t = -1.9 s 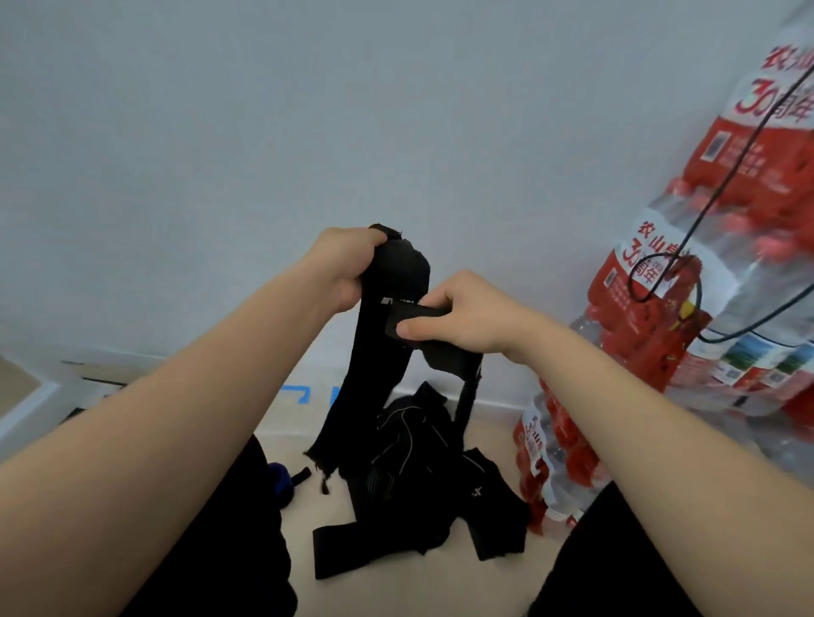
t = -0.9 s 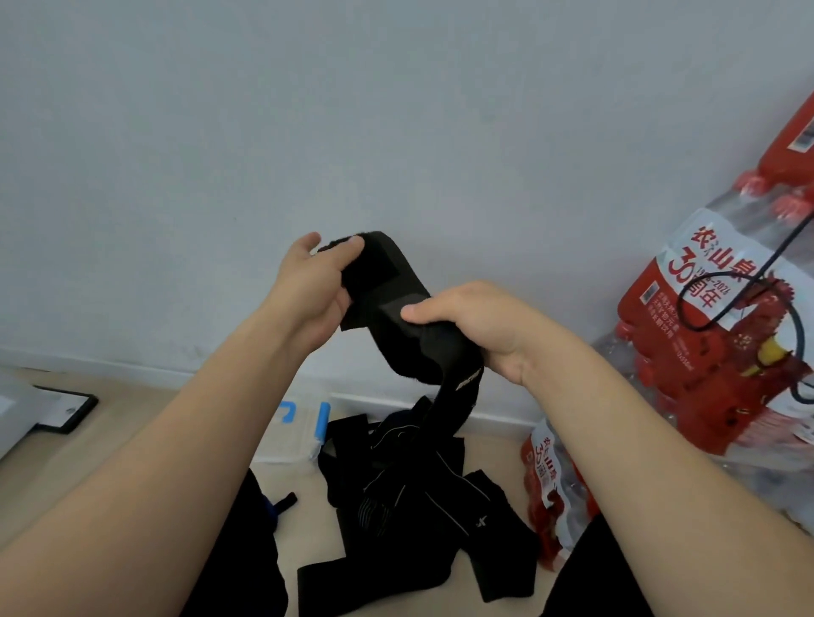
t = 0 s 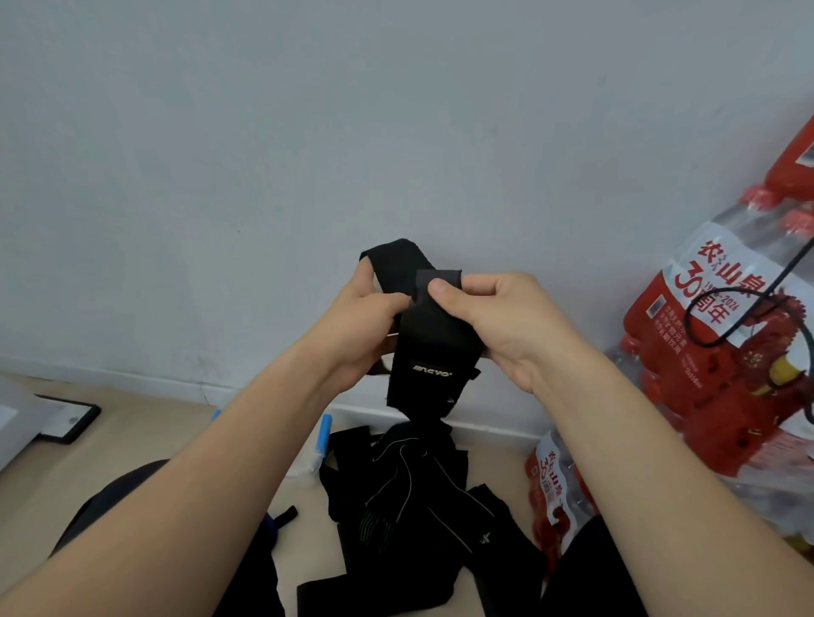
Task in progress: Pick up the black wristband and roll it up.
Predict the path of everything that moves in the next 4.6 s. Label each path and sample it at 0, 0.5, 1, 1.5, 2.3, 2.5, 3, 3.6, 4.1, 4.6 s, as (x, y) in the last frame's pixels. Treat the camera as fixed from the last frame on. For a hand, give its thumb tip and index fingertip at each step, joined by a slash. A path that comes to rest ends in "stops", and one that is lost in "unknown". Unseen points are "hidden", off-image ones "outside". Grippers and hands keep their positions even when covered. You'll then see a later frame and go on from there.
black wristband with white lettering: (426, 333) (418, 338) (414, 352) (434, 379) (494, 500) (489, 539) (457, 554) (431, 585) (411, 562) (407, 556)
left hand: (413, 308)/(416, 261) (400, 306)/(417, 270) (396, 288)/(383, 277) (394, 346)/(433, 296) (426, 448)/(447, 458) (433, 485)/(446, 529) (433, 584)/(432, 582) outside (383, 584)/(380, 577) (358, 494)/(360, 485)
right hand: (433, 290)/(427, 295) (417, 297)/(437, 297) (391, 330)/(394, 345) (413, 318)/(402, 326) (456, 428)/(458, 460) (479, 483)/(461, 459) (518, 511)/(494, 487) (455, 462)/(485, 392) (435, 462)/(428, 427) (412, 444)/(409, 401)

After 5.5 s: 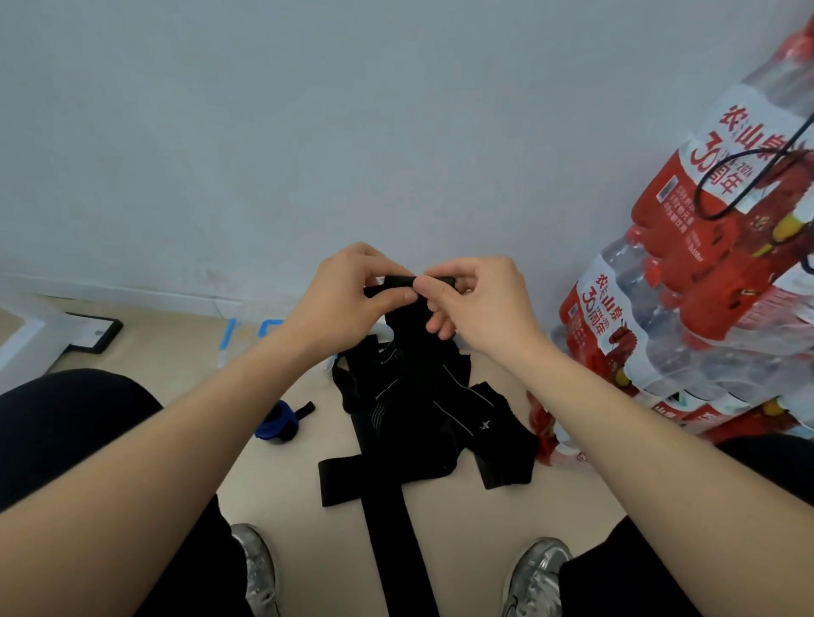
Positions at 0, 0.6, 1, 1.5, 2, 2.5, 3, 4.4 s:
black wristband with white lettering: (404, 331) (409, 314) (412, 317) (403, 316) (398, 316) (389, 333) (387, 343) (376, 382)
left hand: (409, 289)/(415, 282) (406, 249)/(414, 253) (408, 264)/(403, 265) (407, 282)/(400, 262) (399, 288)/(403, 270) (395, 299)/(400, 286) (389, 300)/(391, 301) (380, 356)/(372, 341)
right hand: (419, 280)/(424, 279) (432, 256)/(425, 247) (425, 271)/(426, 267) (423, 284)/(415, 275) (420, 279)/(414, 274) (412, 294)/(417, 289) (400, 313)/(398, 300) (388, 333)/(385, 338)

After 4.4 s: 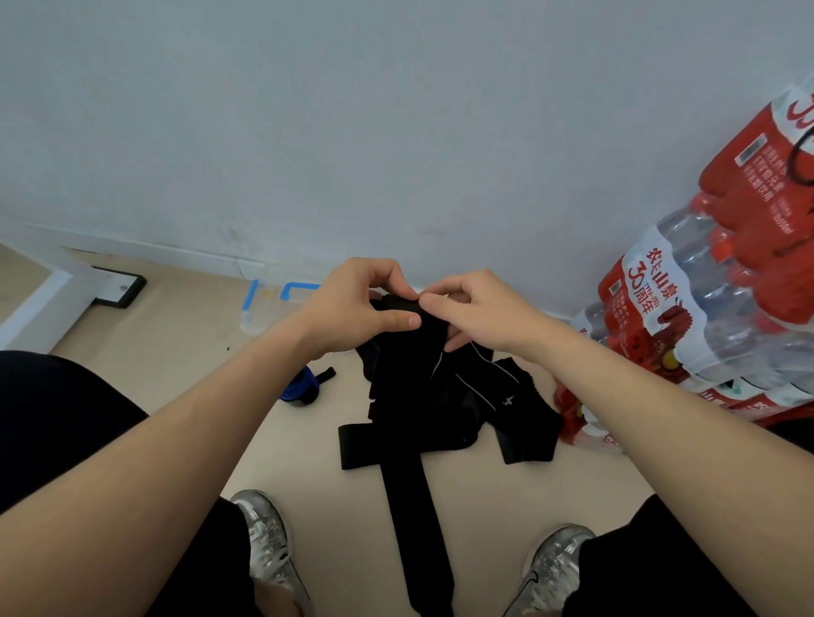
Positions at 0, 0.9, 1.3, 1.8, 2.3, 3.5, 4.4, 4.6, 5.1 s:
black wristband with white lettering: (407, 350) (410, 352) (419, 350) (419, 351) (418, 351) (411, 331) (435, 249) (443, 233) (448, 218)
left hand: (413, 322)/(405, 306) (408, 327)/(420, 307) (402, 335)/(415, 329) (405, 348)/(404, 318) (403, 340)/(422, 324) (406, 301)/(411, 296) (435, 210)/(448, 213) (445, 201)/(453, 196) (444, 204)/(448, 171)
right hand: (422, 299)/(418, 304) (421, 303)/(414, 322) (419, 323)/(421, 317) (419, 315)/(414, 323) (426, 329)/(416, 318) (456, 371)/(440, 363) (442, 247)/(467, 229) (450, 235)/(450, 237) (467, 211)/(463, 194)

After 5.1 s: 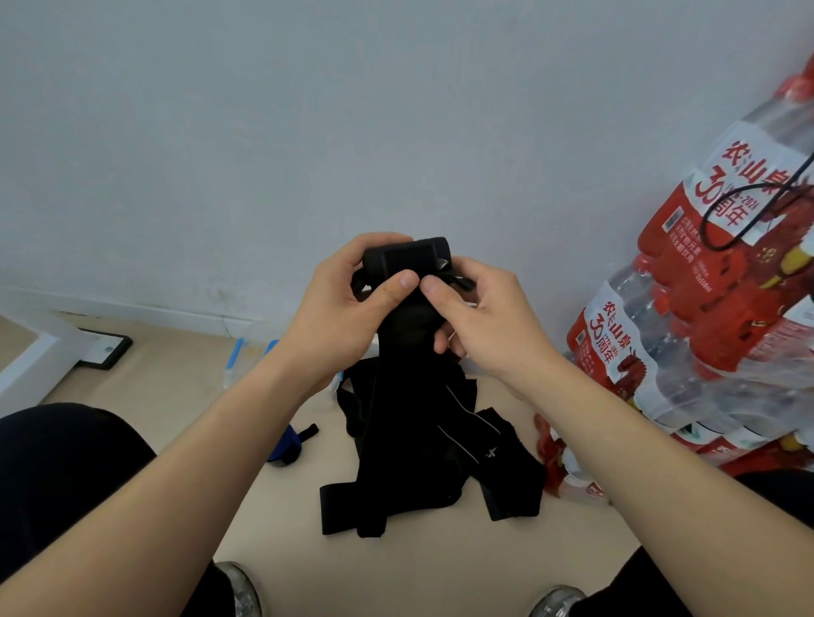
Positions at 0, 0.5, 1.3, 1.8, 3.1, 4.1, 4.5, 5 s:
black wristband with white lettering: (410, 286) (413, 289) (416, 296) (418, 305) (410, 310) (391, 320) (438, 356) (442, 340)
left hand: (405, 275)/(408, 248) (405, 285)/(412, 251) (415, 298)/(418, 270) (397, 293)/(416, 280) (398, 302)/(401, 267) (364, 286)/(372, 266) (390, 336)/(430, 323) (419, 365)/(420, 356)
right hand: (426, 280)/(422, 266) (439, 273)/(425, 273) (427, 271)/(422, 269) (434, 269)/(424, 271) (424, 291)/(423, 270) (413, 361)/(412, 310) (445, 310)/(434, 305) (490, 277)/(459, 277)

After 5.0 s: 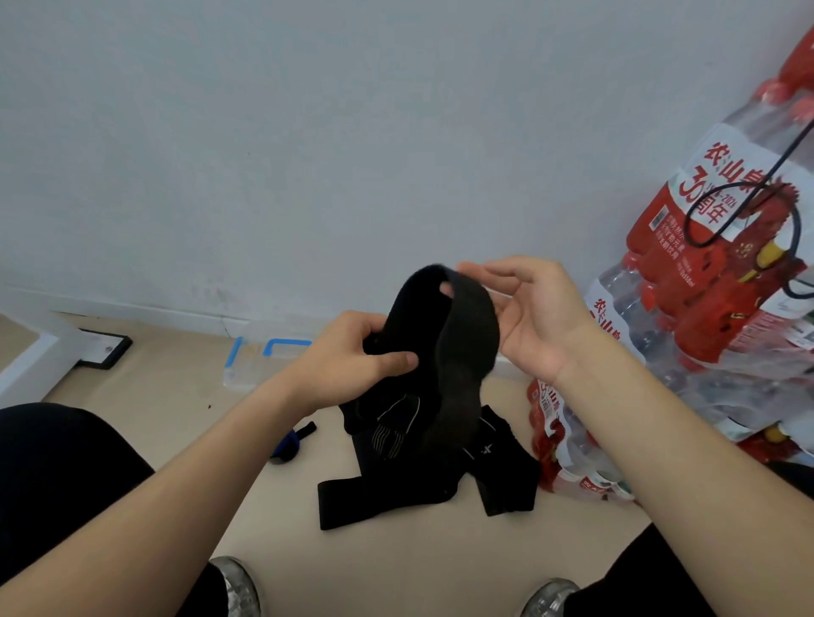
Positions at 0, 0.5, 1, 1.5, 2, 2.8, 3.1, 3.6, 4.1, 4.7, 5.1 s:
black wristband with white lettering: (435, 333) (393, 326) (408, 322) (395, 303) (386, 325) (421, 309) (418, 326) (411, 318) (418, 309) (412, 318) (411, 320)
left hand: (414, 358)/(414, 350) (389, 304)/(409, 314) (402, 302)/(407, 316) (404, 305)/(394, 273) (392, 306)/(401, 276) (408, 295)/(410, 334) (419, 320)/(408, 294) (408, 294)/(416, 298) (412, 306)/(423, 292) (418, 303)/(415, 300) (419, 302)/(411, 310)
right hand: (481, 272)/(452, 273) (403, 345)/(395, 350) (410, 313)/(407, 308) (449, 307)/(443, 309) (425, 334)/(403, 306) (422, 304)/(422, 322) (428, 308)/(416, 319) (424, 306)/(420, 297) (437, 285)/(433, 283) (414, 302)/(411, 308) (415, 302)/(425, 312)

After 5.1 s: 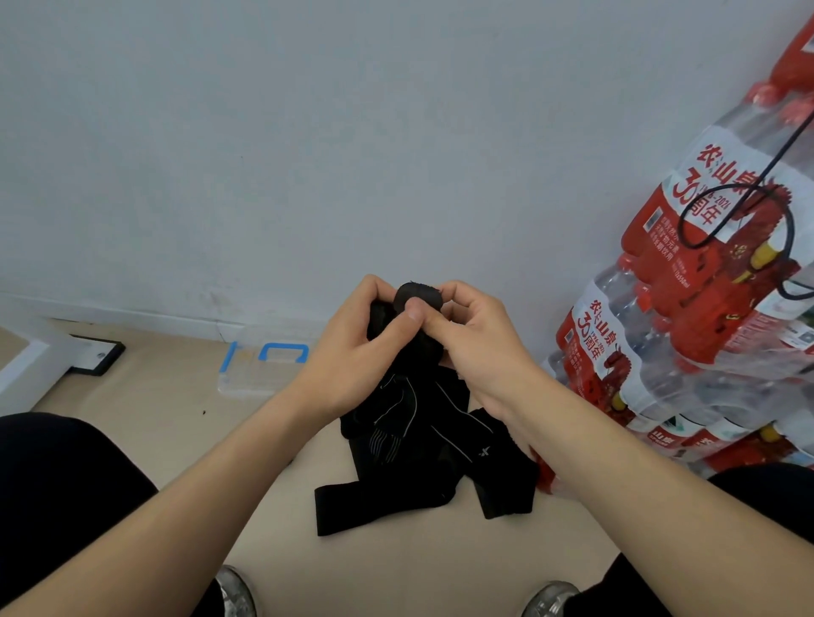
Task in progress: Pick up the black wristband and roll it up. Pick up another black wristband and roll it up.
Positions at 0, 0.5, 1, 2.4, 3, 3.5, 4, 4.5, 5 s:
black wristband with white lettering: (407, 324) (407, 352) (384, 398) (271, 450) (272, 456) stops
black wristband with yellow-green label: (379, 499) (379, 499) (379, 499) (387, 494) (396, 500) (380, 485) (396, 495) (399, 492) (363, 536)
black wristband with small white X logo: (501, 471) (501, 471) (501, 471) (501, 471) (501, 471) (477, 475) (501, 541) (500, 542) (499, 501)
left hand: (415, 306)/(406, 314) (403, 336)/(406, 293) (388, 405)/(388, 382) (281, 474)/(294, 438) (356, 565)/(357, 520) (368, 515)/(345, 505) (402, 519)/(389, 481) (394, 486)/(396, 502) (387, 462)/(375, 488)
right hand: (410, 306)/(421, 316) (402, 318)/(383, 337) (407, 347)/(416, 381) (428, 480)/(463, 461) (452, 492)/(462, 482) (447, 475)/(449, 459) (405, 507)/(421, 486) (401, 496)/(418, 461) (440, 467)/(449, 465)

